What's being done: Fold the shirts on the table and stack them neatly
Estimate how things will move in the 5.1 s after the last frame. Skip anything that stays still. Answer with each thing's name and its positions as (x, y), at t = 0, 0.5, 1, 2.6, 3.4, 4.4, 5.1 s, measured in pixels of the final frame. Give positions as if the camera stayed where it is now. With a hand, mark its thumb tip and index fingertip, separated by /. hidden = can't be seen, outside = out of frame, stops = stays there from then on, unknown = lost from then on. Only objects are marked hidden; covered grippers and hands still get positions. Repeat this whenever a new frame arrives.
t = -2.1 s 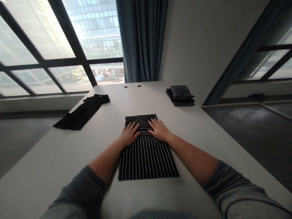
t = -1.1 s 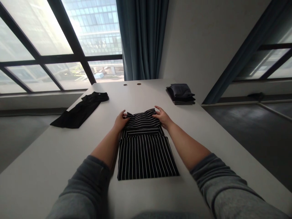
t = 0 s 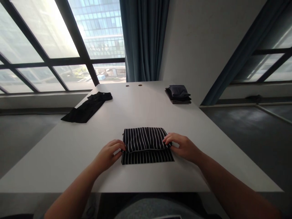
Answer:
black and white striped shirt: (146, 145) (148, 149) (147, 148) (146, 149) (156, 79) (180, 90) (180, 90)
left hand: (122, 151)/(125, 152) (138, 143)/(142, 139) (144, 153)/(146, 141) (128, 150)/(126, 139) (123, 148)/(123, 142) (122, 151)/(123, 143) (87, 120)/(84, 119)
right hand: (170, 146)/(166, 147) (160, 140)/(152, 132) (149, 147)/(149, 135) (158, 148)/(155, 134) (166, 75)/(163, 67) (177, 105)/(180, 100) (170, 128)/(169, 123)

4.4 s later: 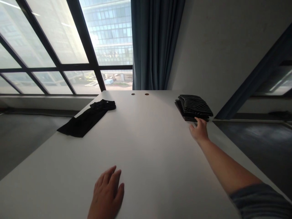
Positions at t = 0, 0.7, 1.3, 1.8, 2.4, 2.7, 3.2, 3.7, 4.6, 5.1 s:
black polo shirt: (89, 118) (88, 117) (98, 126) (123, 150) (121, 167) (113, 188) (122, 175) (124, 200) (140, 180) (145, 178)
left hand: (119, 184)/(121, 172) (84, 133)/(81, 131) (116, 138)/(115, 137) (155, 172)/(150, 169) outside outside outside/(100, 210) outside (101, 134)/(104, 132) (140, 139)/(139, 136)
right hand: (190, 123)/(194, 116) (183, 154)/(180, 146) (182, 151)/(180, 145) (181, 152)/(179, 146) (143, 203)/(135, 172) (130, 195)/(125, 185) (113, 203)/(115, 197) outside (177, 135)/(179, 135) (144, 129)/(139, 127)

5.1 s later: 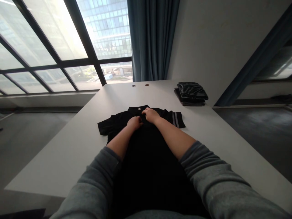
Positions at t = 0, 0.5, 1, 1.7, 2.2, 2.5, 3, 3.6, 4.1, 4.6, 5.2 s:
left hand: (142, 124)/(141, 122) (138, 119)/(139, 117) (140, 119)/(141, 118) (139, 116)/(141, 117) (139, 116)/(139, 117) (139, 116)/(139, 117) (140, 117)/(140, 118) (140, 115)/(139, 115) (140, 115)/(138, 116) (139, 118)/(140, 118) (138, 114)/(139, 114)

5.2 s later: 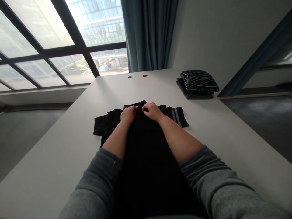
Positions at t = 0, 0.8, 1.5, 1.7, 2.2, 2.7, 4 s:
right hand: (144, 111)/(142, 111) (141, 111)/(140, 111) (142, 110)/(139, 110) (142, 110)/(139, 110) (143, 110)/(140, 110) (142, 109)/(141, 110) (148, 105)/(148, 99)

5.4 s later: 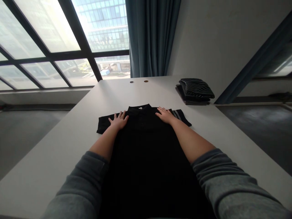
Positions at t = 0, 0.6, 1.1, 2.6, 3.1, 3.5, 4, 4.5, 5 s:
black polo shirt: (147, 153) (147, 145) (148, 142) (147, 144) (145, 142) (144, 144) (143, 145) (143, 150) (139, 149)
left hand: (128, 117)/(126, 112) (128, 107)/(122, 104) (125, 104)/(119, 102) (130, 113)/(127, 110) (115, 150)/(115, 139) (114, 170)/(116, 155) (99, 181)/(96, 166) (85, 184)/(86, 181) (86, 193)/(88, 191)
right hand: (156, 114)/(157, 109) (157, 106)/(160, 102) (159, 101)/(161, 98) (175, 109)/(174, 103) (163, 104)/(160, 99) (144, 120)/(145, 112) (174, 164)/(170, 148) (177, 181)/(172, 163) (120, 116)/(120, 116)

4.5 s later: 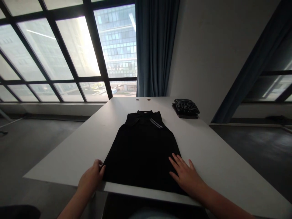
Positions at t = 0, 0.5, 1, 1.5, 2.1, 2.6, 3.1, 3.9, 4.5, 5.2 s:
black polo shirt: (145, 147) (142, 149) (140, 152) (149, 149) (149, 146) (146, 146) (149, 147) (151, 147) (150, 146) (154, 149)
left hand: (102, 165)/(101, 165) (103, 171)/(104, 171) (105, 173)/(106, 173) (117, 176)/(121, 173) (135, 182)/(137, 170) (117, 168)/(120, 165) (133, 181)/(134, 178) (137, 178)/(138, 174) (140, 173)/(143, 154) (147, 166)/(148, 156)
right hand: (170, 170)/(167, 159) (129, 122)/(128, 122) (126, 123)/(126, 120) (141, 116)/(140, 117) (139, 120)/(138, 119) (132, 113)/(132, 112) (140, 117)/(140, 114) (143, 117)/(143, 114) (135, 118)/(137, 114) (151, 111)/(152, 109)

